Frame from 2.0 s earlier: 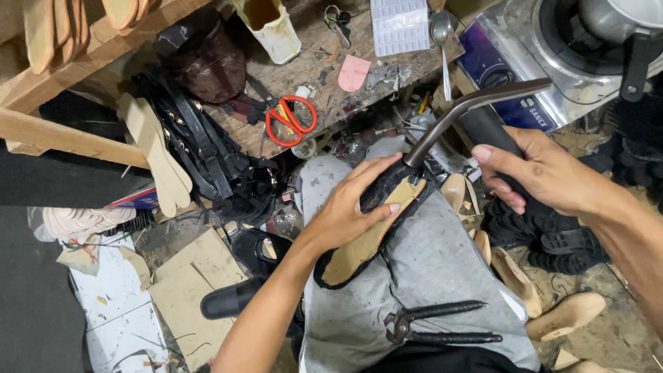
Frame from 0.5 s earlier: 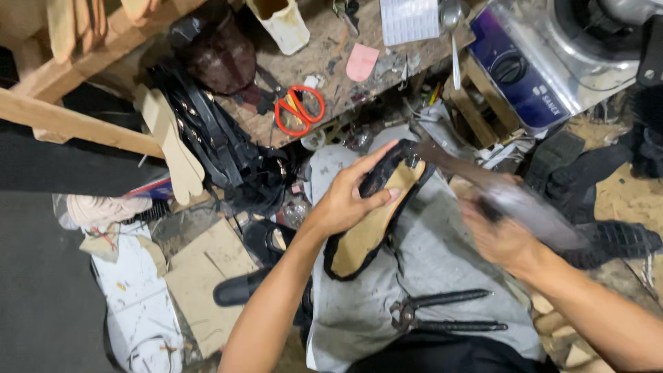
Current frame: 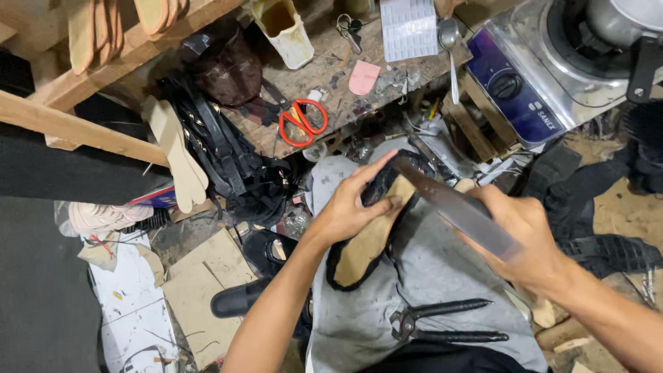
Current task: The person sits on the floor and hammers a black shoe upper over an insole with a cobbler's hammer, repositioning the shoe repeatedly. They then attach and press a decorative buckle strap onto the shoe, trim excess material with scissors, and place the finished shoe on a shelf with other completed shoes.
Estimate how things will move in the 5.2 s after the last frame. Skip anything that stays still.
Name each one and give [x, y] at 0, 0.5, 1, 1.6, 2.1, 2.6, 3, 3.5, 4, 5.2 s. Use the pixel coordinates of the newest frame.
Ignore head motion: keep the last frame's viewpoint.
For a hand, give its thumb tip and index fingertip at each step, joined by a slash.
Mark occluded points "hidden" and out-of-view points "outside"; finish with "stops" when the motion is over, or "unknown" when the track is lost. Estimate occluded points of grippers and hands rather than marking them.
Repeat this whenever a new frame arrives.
black shoe on a last with tan insole: [377, 223] [376, 223] [377, 224] [373, 208] [360, 195] [333, 163] [322, 141] [399, 213] [388, 215] [385, 221]
cobbler's hammer with black handle: [466, 212] [456, 212] [500, 216] [509, 214] [478, 210] [475, 206] [474, 204] [523, 239] [480, 220] [444, 245]
left hand: [396, 207]/[391, 153] [398, 206]/[394, 149] [394, 207]/[390, 152] [380, 208]/[344, 143] [377, 220]/[322, 157] [359, 194]/[325, 182] [345, 171]/[311, 149] [392, 243]/[388, 184] [388, 237]/[389, 184] [370, 268]/[358, 216]
right hand: [458, 228]/[466, 207] [442, 221]/[454, 207] [468, 223]/[464, 214] [481, 226]/[473, 238] [452, 227]/[456, 236] [450, 227]/[456, 230] [449, 227]/[457, 230] [481, 242]/[493, 237] [457, 234]/[469, 231] [435, 273]/[440, 265]

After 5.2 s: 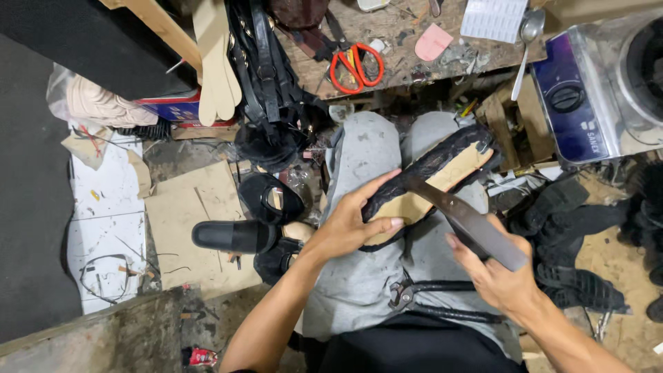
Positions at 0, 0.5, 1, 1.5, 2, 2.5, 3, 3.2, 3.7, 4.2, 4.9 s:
black shoe on a last with tan insole: [429, 184] [430, 181] [438, 178] [435, 178] [429, 181] [453, 172] [432, 109] [434, 93] [429, 193] [415, 191] [433, 199]
cobbler's hammer with black handle: [471, 226] [466, 220] [475, 257] [410, 252] [507, 149] [451, 66] [448, 58] stops
black-handled metal pincers: [435, 298] [435, 298] [435, 298] [435, 298] [435, 298] hidden hidden hidden [422, 288] [467, 264] [467, 247]
left hand: [399, 225]/[400, 173] [399, 227]/[396, 173] [397, 227]/[397, 175] [400, 225]/[395, 177] [371, 217]/[401, 171] [460, 201]/[483, 148] [436, 131]/[429, 64] [440, 138]/[418, 33] [433, 216]/[413, 133] [425, 194]/[384, 122] [434, 204]/[437, 167]
right hand: [454, 250]/[460, 244] [458, 247]/[466, 237] [456, 257]/[464, 232] [430, 273]/[434, 245] [497, 161]/[502, 149] [463, 78]/[476, 52] [500, 144]/[498, 135] [444, 239]/[441, 225] [420, 308]/[415, 281] [455, 274]/[449, 264] [452, 268]/[440, 257]

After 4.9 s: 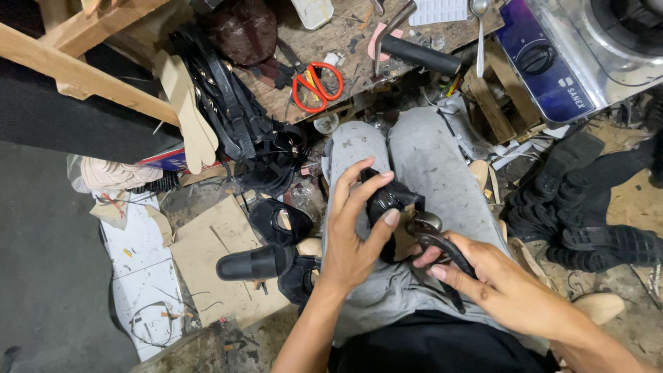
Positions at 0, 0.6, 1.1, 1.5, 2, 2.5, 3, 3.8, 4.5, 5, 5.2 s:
black shoe on a last with tan insole: [392, 209] [387, 206] [359, 187] [339, 167] [340, 178] [334, 166] [320, 160] [337, 180] [349, 194] [340, 182] [344, 183]
black-handled metal pincers: [440, 247] [430, 239] [441, 227] [424, 216] [389, 216] [366, 190] [359, 52] [378, 210] [372, 205] [359, 192] [363, 198]
left hand: [394, 214]/[388, 178] [399, 212]/[385, 176] [355, 182]/[325, 143] [307, 163]/[280, 137] [349, 199]/[326, 170] [323, 179]/[301, 155] [275, 161]/[263, 145] [304, 182]/[314, 145] [333, 200]/[338, 171] [331, 191]/[325, 159] [333, 191]/[325, 162]
right hand: [432, 270]/[421, 260] [422, 250]/[436, 264] [436, 247]/[430, 242] [415, 241]/[418, 238] [396, 241]/[399, 213] [374, 210]/[384, 190] [388, 69]/[388, 49] [386, 234]/[381, 219] [415, 226]/[404, 207] [406, 210]/[396, 191] [391, 213]/[392, 193]

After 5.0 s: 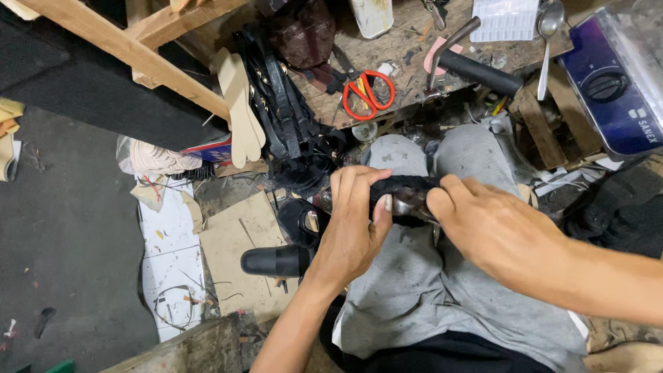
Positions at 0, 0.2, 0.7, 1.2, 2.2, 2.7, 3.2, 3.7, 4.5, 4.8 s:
black shoe on a last with tan insole: [399, 195] [402, 196] [409, 197] [412, 197] [411, 204] [409, 214] [478, 241] [476, 247] [432, 178] [429, 176]
black-handled metal pincers: [418, 207] [420, 213] [423, 214] [420, 216] [415, 232] [427, 247] [501, 269] [514, 281] [464, 212] [432, 206]
left hand: [388, 202]/[386, 170] [389, 203]/[386, 173] [390, 213]/[394, 182] [392, 211]/[392, 182] [393, 222]/[391, 195] [411, 250]/[345, 183] [475, 278]/[451, 184] [478, 288]/[461, 209] [434, 190]/[420, 154] [385, 195]/[369, 167]
right hand: [459, 230]/[451, 210] [442, 231]/[445, 211] [438, 234]/[449, 216] [440, 235]/[444, 217] [426, 249]/[436, 235] [424, 261]/[440, 247] [472, 267]/[475, 253] [479, 273]/[480, 250] [450, 226]/[460, 210] [442, 229]/[456, 214]

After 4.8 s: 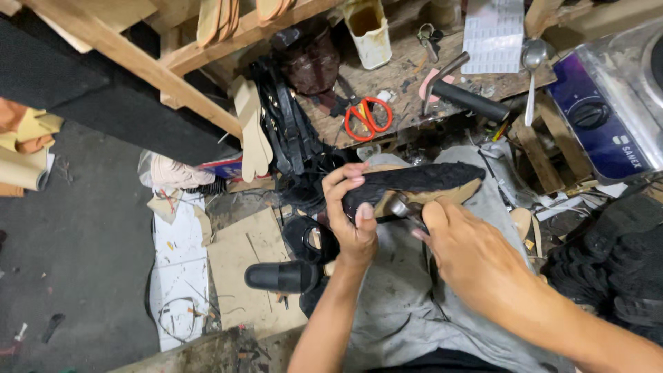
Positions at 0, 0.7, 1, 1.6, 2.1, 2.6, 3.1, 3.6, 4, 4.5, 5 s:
black shoe on a last with tan insole: [409, 186] [415, 202] [383, 208] [395, 202] [393, 204] [399, 206] [400, 210] [401, 211] [401, 212] [400, 212] [411, 208]
black-handled metal pincers: [414, 216] [412, 242] [416, 243] [409, 233] [394, 231] [391, 238] [391, 244] [389, 246] [396, 249] [398, 249] [412, 266]
left hand: [368, 203]/[357, 178] [371, 238]/[365, 209] [370, 242]/[357, 210] [364, 219]/[370, 195] [365, 227]/[367, 196] [367, 230]/[371, 202] [368, 235]/[373, 206] [368, 235]/[373, 205] [368, 246]/[376, 209] [371, 245]/[374, 209] [381, 252]/[379, 220]
right hand: [424, 238]/[436, 223] [420, 254]/[429, 245] [410, 256]/[427, 247] [430, 254]/[427, 238] [422, 252]/[419, 240] [423, 262]/[417, 248] [419, 268]/[417, 254] [417, 272]/[412, 255] [405, 273]/[415, 261] [404, 272]/[414, 260] [434, 286]/[430, 274]

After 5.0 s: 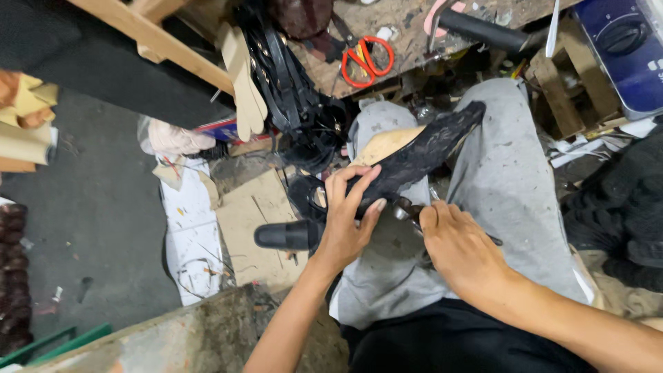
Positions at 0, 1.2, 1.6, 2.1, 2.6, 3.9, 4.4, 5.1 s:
black shoe on a last with tan insole: [412, 153] [419, 148] [429, 146] [429, 145] [439, 139] [448, 127] [448, 126] [457, 131]
black-handled metal pincers: [414, 216] [414, 200] [422, 195] [423, 190] [432, 180] [455, 160] [462, 154] [456, 295]
left hand: [381, 202]/[377, 168] [386, 194]/[384, 159] [390, 192]/[389, 158] [397, 187]/[393, 151] [404, 183]/[402, 144] [428, 156]/[426, 108] [434, 153]/[432, 106] [458, 138]/[457, 105]
right hand: [437, 235]/[433, 223] [435, 216]/[434, 205] [435, 217]/[441, 207] [452, 216]/[448, 201] [459, 204]/[458, 194] [477, 186]/[482, 170] [470, 180]/[483, 164] [471, 310]/[455, 281]

